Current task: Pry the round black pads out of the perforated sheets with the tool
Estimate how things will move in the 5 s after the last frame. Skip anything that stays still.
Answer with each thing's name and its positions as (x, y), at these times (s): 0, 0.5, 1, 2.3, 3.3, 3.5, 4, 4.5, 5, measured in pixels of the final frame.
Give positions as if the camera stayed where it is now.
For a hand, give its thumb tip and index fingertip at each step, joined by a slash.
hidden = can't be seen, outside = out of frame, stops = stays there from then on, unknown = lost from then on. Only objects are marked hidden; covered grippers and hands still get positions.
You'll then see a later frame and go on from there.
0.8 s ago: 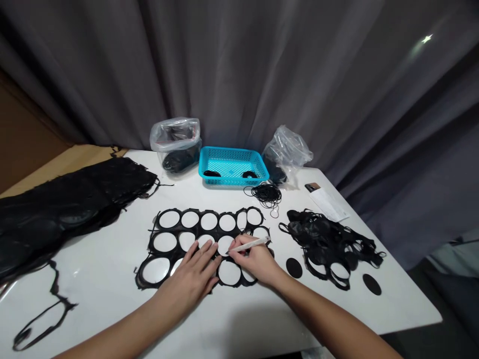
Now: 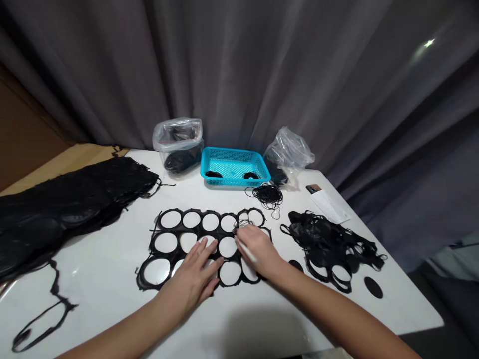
white pen-like tool: (246, 249) (247, 249) hidden (244, 221) (263, 190) (237, 202) (222, 221) (242, 198) (210, 204)
thin black rubber ring: hidden hidden hidden hidden hidden hidden (209, 225) (227, 203) hidden
left hand: (213, 273)/(224, 260) (212, 273)/(225, 260) (211, 273)/(224, 260) (222, 259)/(226, 236) (219, 258)/(224, 236) (206, 252)/(207, 232) (203, 257)/(205, 236) (203, 257)/(205, 238) (189, 256)/(187, 235)
right hand: (235, 244)/(235, 249) (231, 255)/(234, 259) (229, 264)/(223, 265) (229, 231)/(231, 234) (247, 195)/(253, 199) (220, 214)/(225, 216) (209, 230)/(212, 233) (235, 201)/(238, 207) (191, 219)/(200, 218)

